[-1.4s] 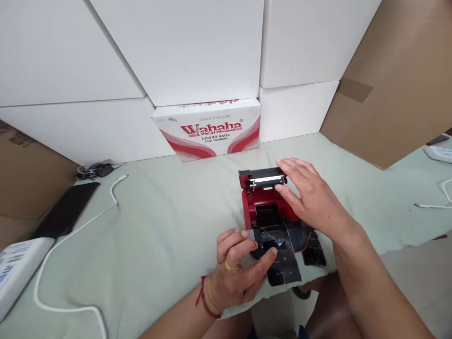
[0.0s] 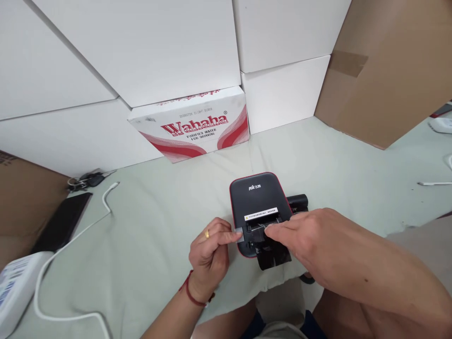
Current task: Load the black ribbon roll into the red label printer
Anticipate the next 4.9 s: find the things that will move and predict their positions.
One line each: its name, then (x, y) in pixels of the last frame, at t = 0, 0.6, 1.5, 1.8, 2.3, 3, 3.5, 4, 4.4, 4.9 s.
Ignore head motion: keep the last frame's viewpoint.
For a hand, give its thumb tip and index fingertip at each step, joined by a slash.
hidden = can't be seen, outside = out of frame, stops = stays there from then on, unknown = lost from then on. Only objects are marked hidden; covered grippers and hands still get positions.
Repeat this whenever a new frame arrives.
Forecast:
black ribbon roll with longer tail: hidden (257, 207) (330, 198) (329, 198) (327, 198) stops
black ribbon roll with shorter tail: (297, 202) (297, 202) (297, 202) (302, 202) (290, 226) (252, 209) hidden hidden hidden hidden
left hand: (231, 234)/(244, 241) (227, 239)/(238, 228) (231, 230)/(218, 235) (234, 231)/(220, 238) (231, 229)/(227, 239) (244, 257)/(261, 244) (240, 257)/(245, 241) (229, 233)/(231, 212) (226, 234)/(238, 235) (233, 233)/(243, 242)
right hand: (302, 243)/(282, 252) (265, 199)/(261, 206) (332, 197)/(326, 198) (307, 202)/(297, 197) (296, 225)/(273, 216) (262, 185)/(252, 187) (274, 204)/(281, 221) (287, 216)/(288, 229) (288, 228)/(280, 243) (283, 230)/(283, 245)

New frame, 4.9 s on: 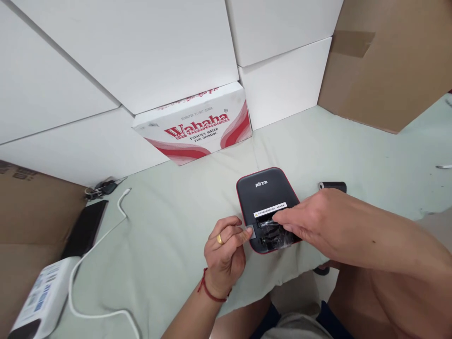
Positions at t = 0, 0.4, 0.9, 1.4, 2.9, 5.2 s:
black ribbon roll with longer tail: (333, 188) (333, 188) (333, 188) (333, 188) (266, 204) (266, 202)
black ribbon roll with shorter tail: hidden (264, 203) (265, 200) (318, 198) (305, 203) (305, 203)
left hand: (244, 230)/(254, 239) (242, 235)/(256, 237) (238, 224)/(227, 235) (238, 225)/(228, 232) (261, 256)/(275, 239) (239, 236)/(256, 235)
right hand: (293, 224)/(295, 239) (269, 198)/(273, 209) (273, 198)/(269, 202) (321, 200)/(313, 199) (266, 205)/(259, 210) (299, 229)/(307, 244)

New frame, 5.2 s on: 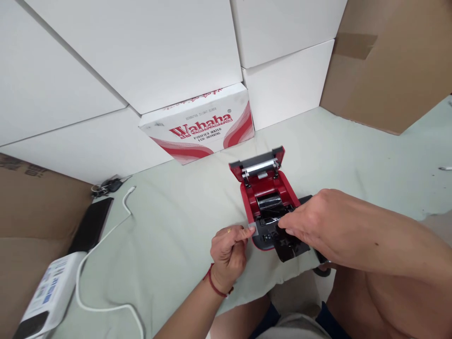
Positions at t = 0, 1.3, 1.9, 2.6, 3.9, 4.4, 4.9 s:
black ribbon roll with longer tail: (268, 201) (329, 190) (333, 193) stops
black ribbon roll with shorter tail: (306, 201) (306, 201) (340, 242) (267, 202) hidden hidden (268, 200)
left hand: (241, 233)/(258, 232) (246, 226)/(231, 235) (246, 228)/(237, 239) (262, 251)/(277, 235) (242, 232)/(255, 227) (240, 228)/(257, 229) (239, 231)/(256, 231)
right hand: (301, 227)/(308, 241) (331, 189)/(320, 186) (350, 234)/(322, 241) (275, 197)/(266, 202) (308, 215)/(291, 224) unknown

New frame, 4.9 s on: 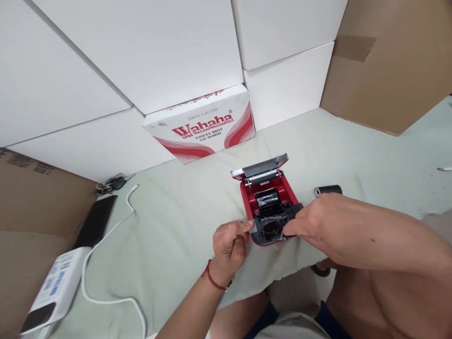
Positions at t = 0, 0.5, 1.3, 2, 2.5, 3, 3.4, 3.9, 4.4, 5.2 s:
black ribbon roll with longer tail: (328, 192) (328, 192) (328, 192) (332, 196) (280, 205) (266, 201) (265, 202) hidden hidden (267, 200)
black ribbon roll with shorter tail: (267, 199) (267, 199) (291, 219) (318, 241) stops
left hand: (238, 229)/(255, 228) (238, 225)/(247, 213) (240, 222)/(230, 230) (239, 224)/(243, 231) (243, 223)/(244, 225) (259, 250)/(274, 231) (256, 250)/(274, 234) (247, 245)/(233, 215) (241, 229)/(246, 212) (240, 229)/(257, 231)

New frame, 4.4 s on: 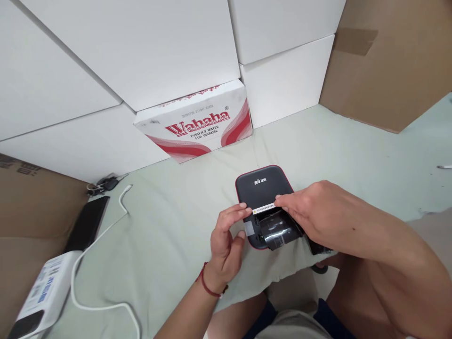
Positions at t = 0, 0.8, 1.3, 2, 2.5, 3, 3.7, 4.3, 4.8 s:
black ribbon roll with longer tail: hidden (265, 200) (265, 200) (330, 185) (344, 231) stops
black ribbon roll with shorter tail: (319, 247) (319, 247) (319, 247) (319, 247) (312, 207) (264, 200) (264, 203) hidden hidden
left hand: (239, 232)/(244, 214) (238, 231)/(255, 234) (235, 234)/(246, 220) (240, 226)/(234, 237) (239, 226)/(235, 236) (255, 255)/(250, 228) (262, 251)/(275, 242) (243, 244)/(233, 215) (237, 231)/(247, 225)

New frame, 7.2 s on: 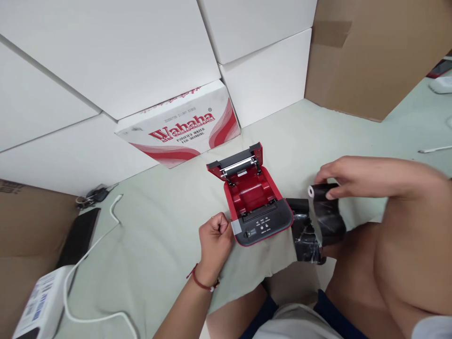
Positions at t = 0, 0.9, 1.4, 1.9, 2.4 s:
left hand: (229, 225)/(218, 236) (256, 251)/(258, 233) (248, 262)/(252, 233) (214, 234)/(224, 205) (226, 229)/(239, 230)

